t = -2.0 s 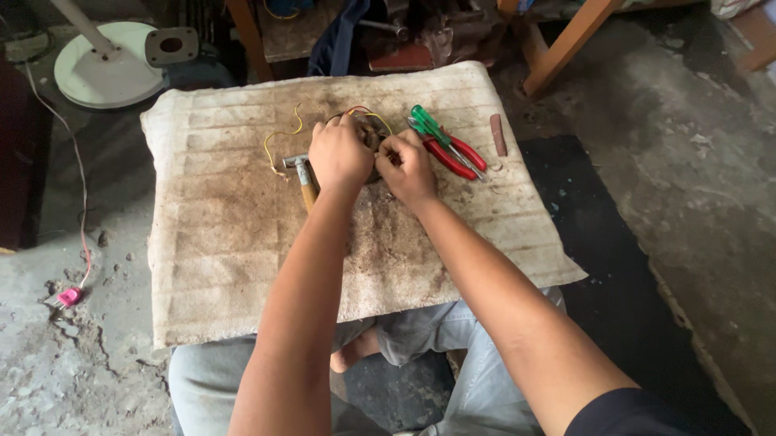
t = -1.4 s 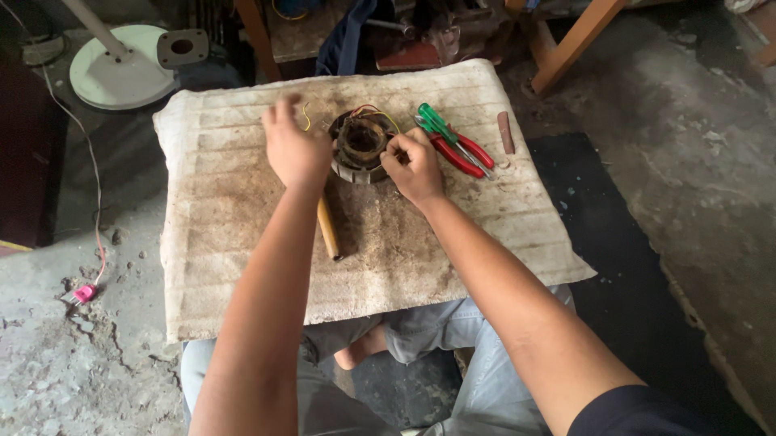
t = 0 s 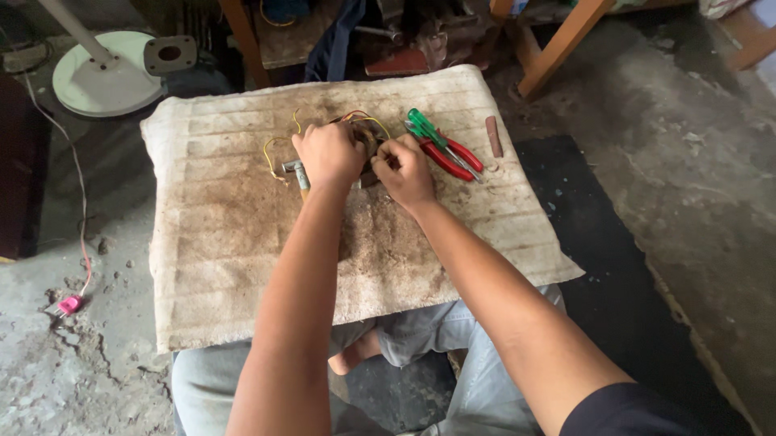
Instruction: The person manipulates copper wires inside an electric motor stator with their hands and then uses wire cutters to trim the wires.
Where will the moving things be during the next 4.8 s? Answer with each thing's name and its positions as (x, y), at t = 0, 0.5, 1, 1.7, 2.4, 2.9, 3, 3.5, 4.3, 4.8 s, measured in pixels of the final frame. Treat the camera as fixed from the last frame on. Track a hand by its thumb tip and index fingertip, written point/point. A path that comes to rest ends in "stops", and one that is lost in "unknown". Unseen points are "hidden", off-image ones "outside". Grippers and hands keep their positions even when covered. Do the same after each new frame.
left hand: (357, 143)/(348, 145) (289, 124)/(284, 128) (338, 158)/(345, 149) (369, 154)/(363, 147) (372, 157)/(371, 150) (374, 152)/(369, 146) (372, 163)/(370, 145) (368, 147)/(362, 141) (355, 162)/(351, 126) (361, 160)/(361, 149)
right hand: (375, 160)/(382, 158) (374, 160)/(382, 159) (376, 156)/(383, 157) (383, 153)/(384, 138) (400, 155)/(391, 142) (396, 153)/(389, 141) (398, 154)/(390, 140) (386, 158)/(378, 131) (380, 151)/(382, 147) (378, 150)/(382, 137)

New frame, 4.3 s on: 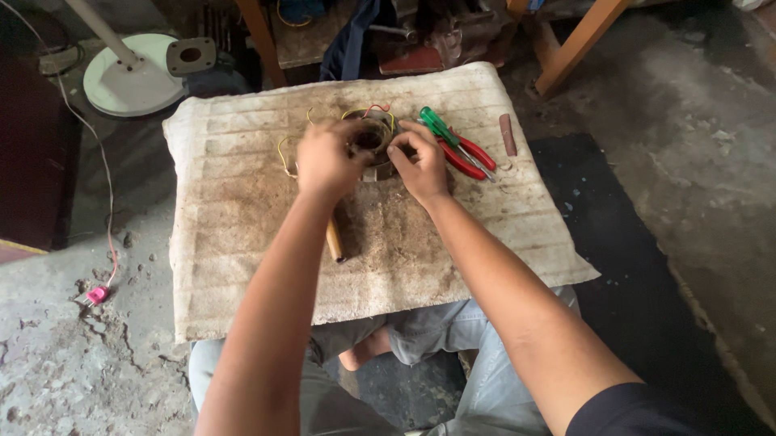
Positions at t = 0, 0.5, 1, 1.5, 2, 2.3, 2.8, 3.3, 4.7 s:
left hand: (367, 159)/(363, 124) (373, 157)/(373, 147) (373, 157)/(374, 147) (373, 157)/(374, 148) (373, 163)/(381, 150) (374, 162)/(383, 155) (372, 163)/(381, 157) (377, 155)/(378, 138) (387, 159)/(388, 133)

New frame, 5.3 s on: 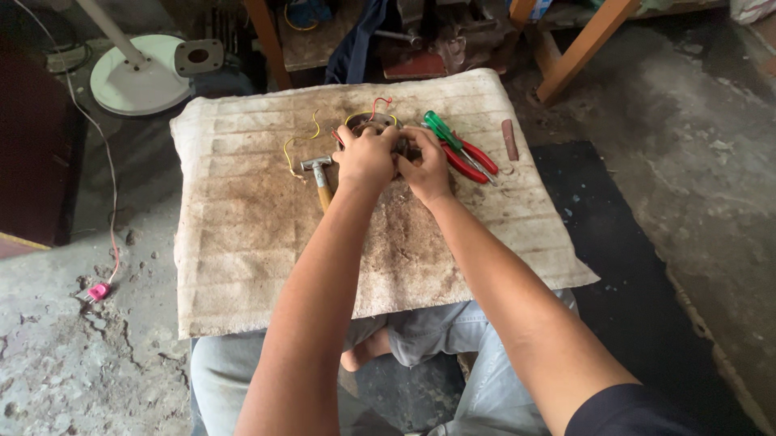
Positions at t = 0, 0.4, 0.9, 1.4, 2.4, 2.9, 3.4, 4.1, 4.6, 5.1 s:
left hand: (389, 161)/(395, 140) (384, 158)/(391, 142) (377, 154)/(383, 138) (375, 153)/(381, 142) (373, 160)/(374, 134) (372, 158)/(381, 142) (389, 155)/(388, 143) (374, 147)/(378, 136) (384, 157)/(380, 150) (374, 138)/(381, 127)
right hand: (394, 157)/(401, 133) (397, 156)/(398, 134) (398, 153)/(394, 139) (396, 151)/(393, 139) (408, 113)/(409, 114) (416, 152)/(409, 129) (403, 149)/(405, 129) stops

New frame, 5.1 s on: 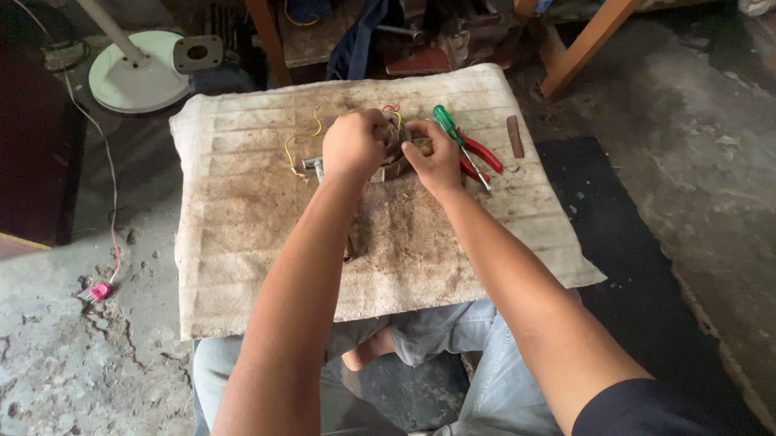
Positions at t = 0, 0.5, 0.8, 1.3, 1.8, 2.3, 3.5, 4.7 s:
left hand: (376, 136)/(384, 126) (392, 140)/(386, 141) (393, 138)/(392, 134) (403, 147)/(389, 145) (386, 154)/(392, 140) (385, 151)/(393, 145) (387, 156)/(392, 130) (394, 152)/(387, 146)

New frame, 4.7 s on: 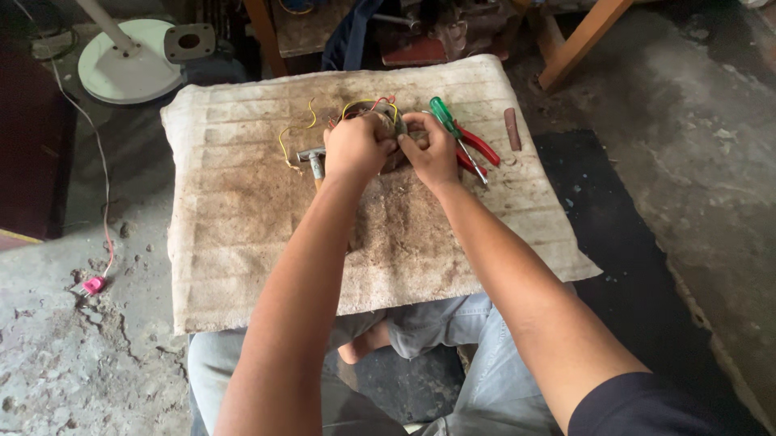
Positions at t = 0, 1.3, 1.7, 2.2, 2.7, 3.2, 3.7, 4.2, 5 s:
left hand: (389, 147)/(382, 140) (381, 156)/(350, 137) (381, 155)/(350, 137) (382, 151)/(350, 139) (376, 137)/(349, 138) (381, 137)/(345, 128) (387, 138)/(344, 131) (385, 150)/(348, 128) (383, 151)/(358, 131)
right hand: (402, 138)/(405, 121) (409, 148)/(387, 141) (399, 141)/(397, 136) (396, 147)/(387, 139) (401, 153)/(389, 153) (397, 142)/(397, 137) (396, 141)/(396, 136) (400, 141)/(397, 136) (393, 146)/(388, 134)

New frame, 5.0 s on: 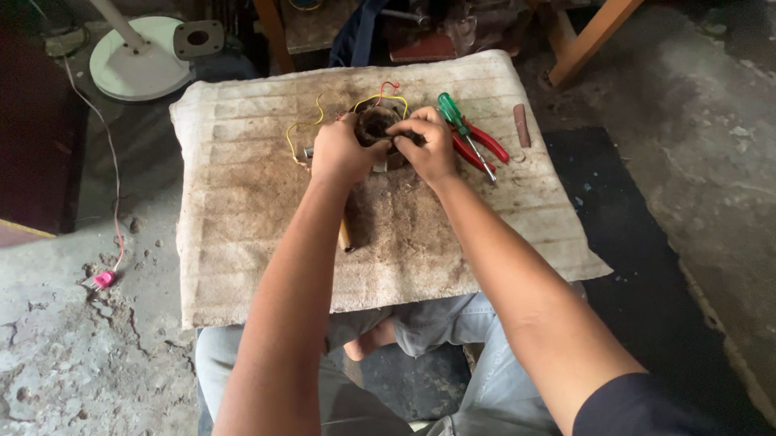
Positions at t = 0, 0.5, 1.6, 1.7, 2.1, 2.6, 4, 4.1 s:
right hand: (399, 143)/(393, 131) (392, 141)/(391, 132) (394, 134)/(393, 132) (406, 120)/(403, 123) (396, 142)/(392, 133) (395, 139)/(395, 134) (385, 129)/(390, 120) (386, 129)/(387, 121)

